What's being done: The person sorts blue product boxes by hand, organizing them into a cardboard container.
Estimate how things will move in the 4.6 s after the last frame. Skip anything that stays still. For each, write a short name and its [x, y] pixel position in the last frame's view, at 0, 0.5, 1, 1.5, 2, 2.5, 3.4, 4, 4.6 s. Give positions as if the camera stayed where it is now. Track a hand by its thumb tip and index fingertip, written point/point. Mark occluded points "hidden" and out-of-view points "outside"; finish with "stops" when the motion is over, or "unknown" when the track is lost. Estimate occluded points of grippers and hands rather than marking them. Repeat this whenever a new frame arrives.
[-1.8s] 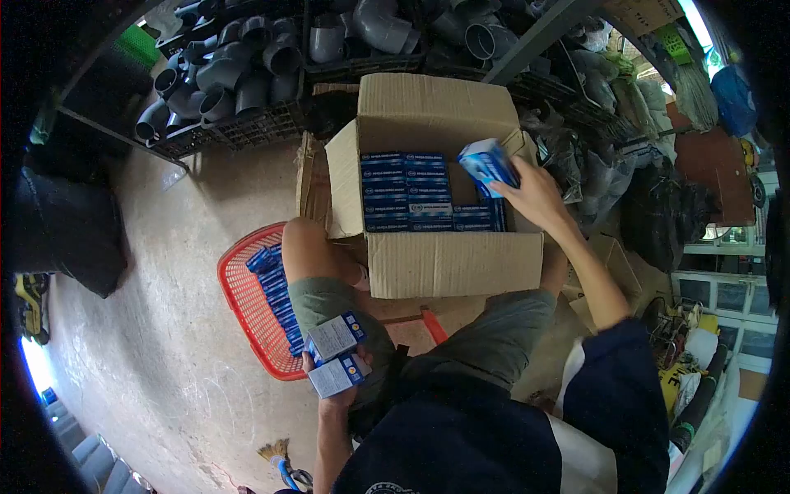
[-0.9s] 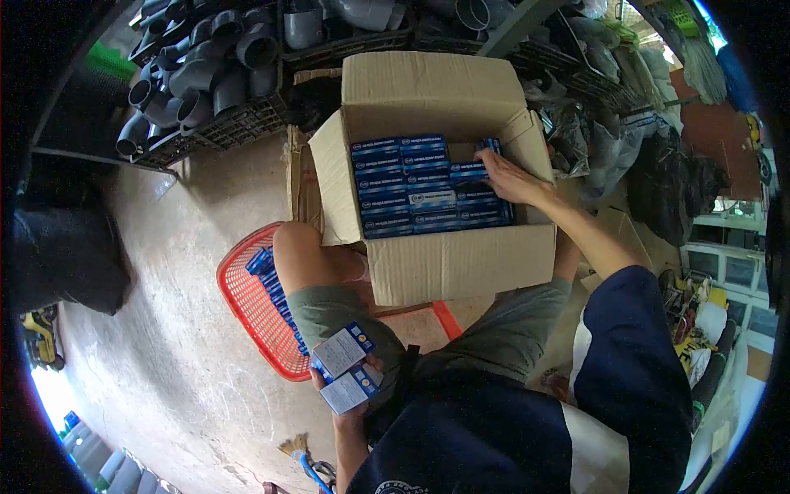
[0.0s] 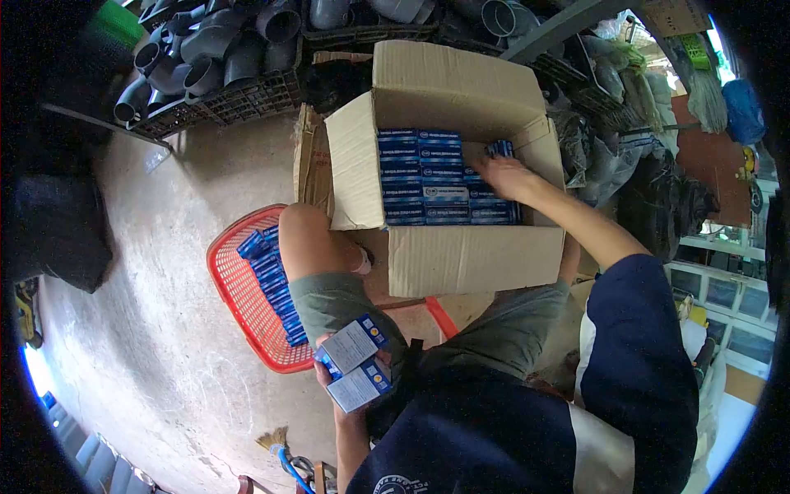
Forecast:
small blue product box: [476, 174] [480, 165] [463, 130] [481, 133] [497, 144] [496, 186] [443, 398] [446, 459] [435, 464]
small blue product box: [352, 343] [351, 343] [351, 343] [346, 344] [342, 350] [336, 356] [419, 386] [472, 400] [461, 405]
small blue product box: [499, 149] [499, 149] [499, 149] [499, 149] [499, 149] [499, 149] [499, 149] [499, 149] [474, 154]
left hand: [302, 362]/[342, 326] [304, 360]/[330, 332] [301, 361]/[341, 327] [301, 365]/[349, 329] [300, 365]/[337, 334] [317, 362]/[346, 331] [435, 377]/[436, 358] [442, 443]/[459, 407] [452, 449]/[463, 414]
right hand: [496, 181]/[475, 162] [496, 174]/[483, 149] [477, 147]/[469, 117] [486, 147]/[484, 121] [500, 158]/[504, 131] [510, 203]/[496, 172] [458, 430]/[434, 394] [465, 484]/[443, 453] [477, 174]/[472, 138]

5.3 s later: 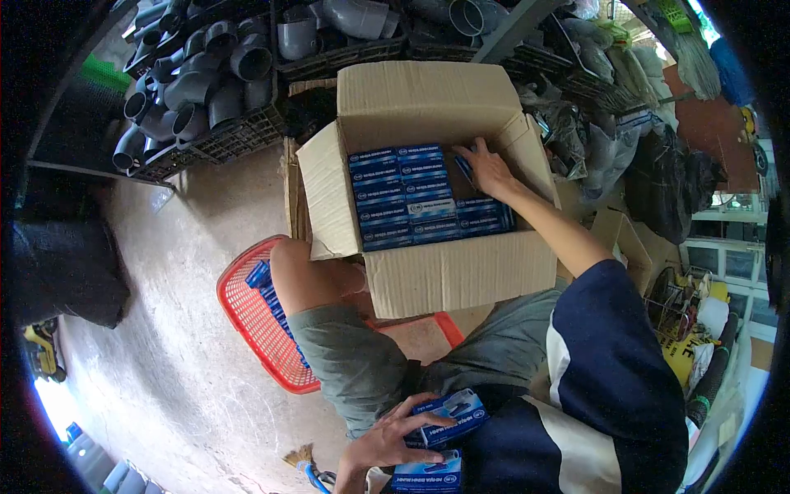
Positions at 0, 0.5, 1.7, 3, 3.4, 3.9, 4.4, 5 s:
small blue product box: [428, 473] [427, 473] [460, 466] [464, 165] [468, 159] [469, 168] [465, 172] [462, 176]
small blue product box: [451, 416] [450, 417] [447, 401] [441, 396] stops
small blue product box: [467, 170] [483, 171] [486, 155] stops
left hand: [441, 461]/[453, 424] [443, 461]/[451, 425] [442, 429]/[441, 401] [438, 421]/[433, 391] stops
right hand: [478, 174]/[461, 147] [486, 165]/[481, 152] [478, 464]/[460, 449] [487, 176]/[483, 156] [477, 179]/[474, 161] [488, 181]/[483, 156] [488, 177]/[476, 152] [470, 182]/[451, 165]

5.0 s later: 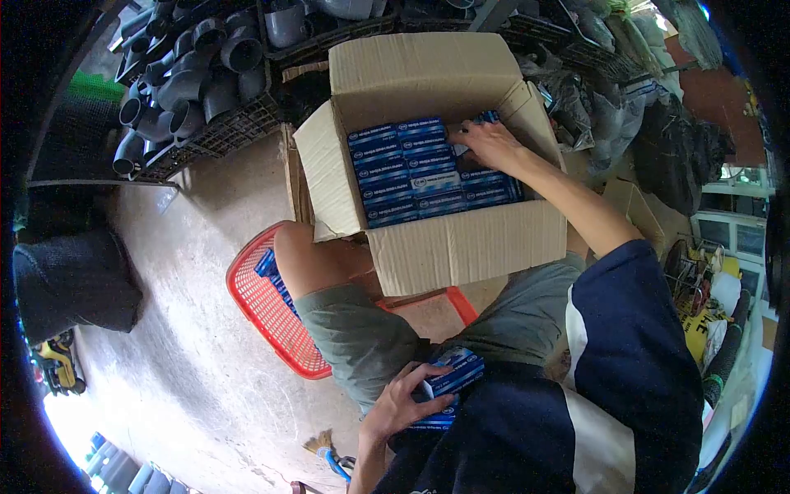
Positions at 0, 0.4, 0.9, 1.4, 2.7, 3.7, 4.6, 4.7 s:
small blue product box: [464, 147] [462, 146] [462, 153] [481, 174] [477, 162] stops
small blue product box: [453, 373] [451, 374] [448, 376] [454, 371] [493, 376] [497, 133] [463, 129] [463, 133]
small blue product box: [436, 417] [436, 418] [434, 419] [437, 414] [385, 358] [376, 361] stops
left hand: [450, 400]/[445, 369] [450, 399]/[445, 370] [447, 403]/[442, 372] [451, 398]/[446, 367] [365, 383]/[375, 354] [352, 392]/[371, 352] [354, 392]/[362, 362] [354, 392]/[362, 362]
right hand: [474, 153]/[452, 137] [476, 145]/[448, 131] [468, 162]/[454, 135] [452, 162]/[456, 155] [497, 404]/[494, 359] [497, 125]/[501, 103] [482, 142]/[462, 112] [483, 140]/[461, 114]

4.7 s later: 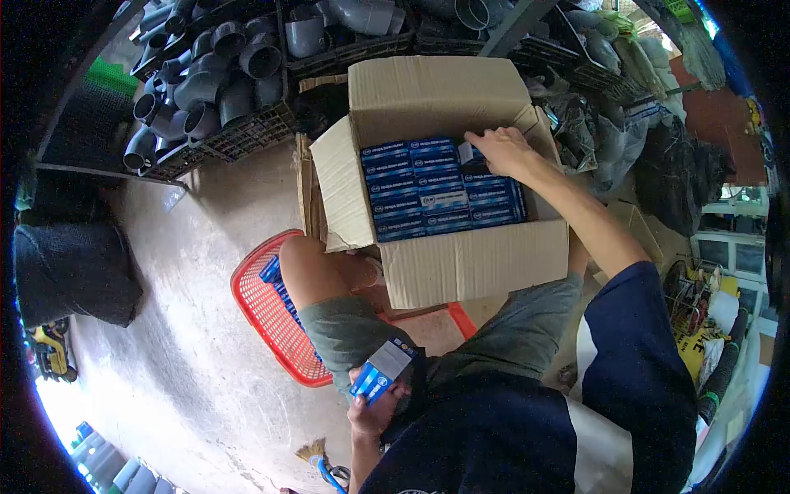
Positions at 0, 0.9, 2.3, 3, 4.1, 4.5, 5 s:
small blue product box: [473, 153] [474, 155] [480, 168] stops
small blue product box: [383, 370] [384, 370] [381, 372] [481, 251] [503, 154] [493, 142] [490, 138]
left hand: [358, 399]/[366, 370] [359, 398]/[365, 369] [355, 401]/[364, 371] [466, 251]/[452, 236] [501, 168]/[494, 142] [483, 153]/[490, 129] [485, 146]/[493, 127]
right hand: [491, 162]/[471, 135] [496, 164]/[473, 135] [461, 157]/[463, 155] [559, 245]/[537, 192] [444, 340]/[434, 331] [445, 296]/[432, 290] [440, 302]/[427, 304]

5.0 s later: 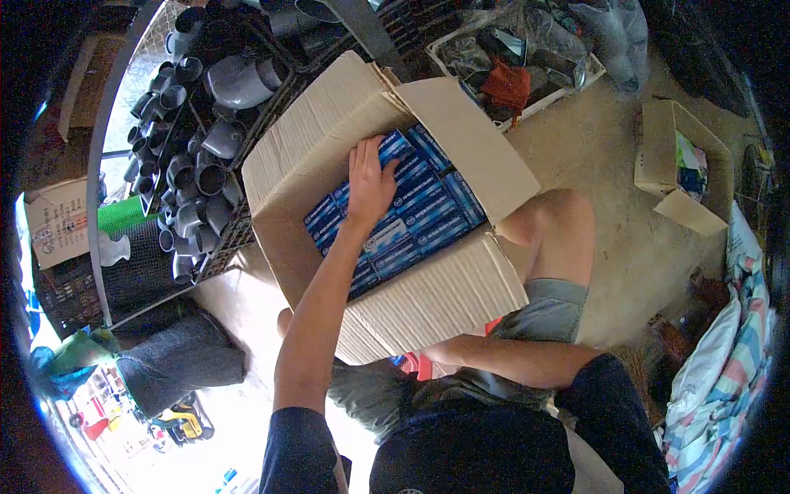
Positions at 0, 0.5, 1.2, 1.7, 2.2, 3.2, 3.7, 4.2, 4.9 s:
small blue product box: [390, 151] [392, 151] [388, 147] [384, 154] [391, 146] [394, 158] [398, 157] [401, 162] [406, 168]
left hand: [391, 163]/[383, 139] [397, 170]/[388, 136] [386, 171]/[374, 140] [371, 185]/[366, 150] [387, 172]/[403, 145] [402, 147]/[392, 155] [403, 153]/[392, 150] [415, 155]/[405, 135] [411, 136]/[414, 127]

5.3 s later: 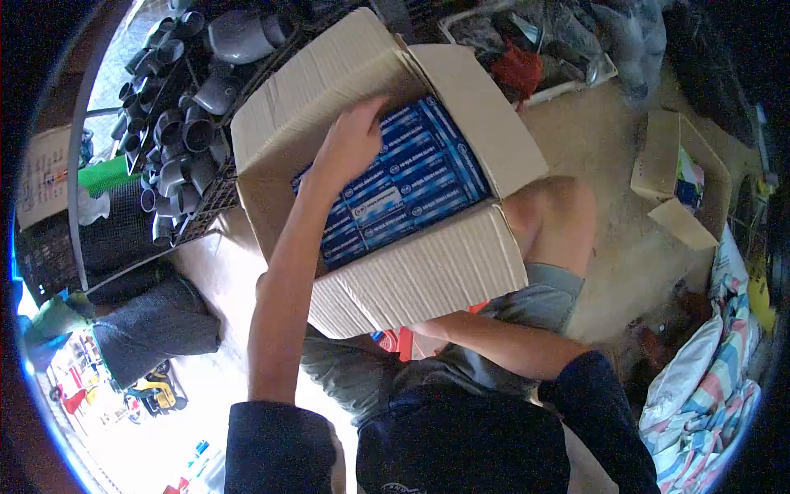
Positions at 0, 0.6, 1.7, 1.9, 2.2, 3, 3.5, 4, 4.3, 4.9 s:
large open cardboard box: [385, 179] [312, 227] [327, 201] [326, 203] [325, 207] [329, 204] [335, 206] stops
left hand: [373, 123]/[383, 104] [305, 398]/[293, 387] [312, 296]/[280, 268] [318, 303]/[284, 274] [311, 297]/[280, 271] [311, 298]/[276, 273] [303, 288]/[272, 269] [283, 369]/[275, 361] [372, 347]/[352, 338] [363, 341]/[345, 328]
right hand: [391, 316]/[390, 303] [391, 412]/[392, 401] [354, 144]/[382, 129] [353, 164]/[383, 179] [358, 150]/[376, 157] [360, 155]/[378, 161] [358, 127]/[383, 145] [336, 369]/[370, 392] [284, 400]/[289, 393] [300, 350]/[304, 341]

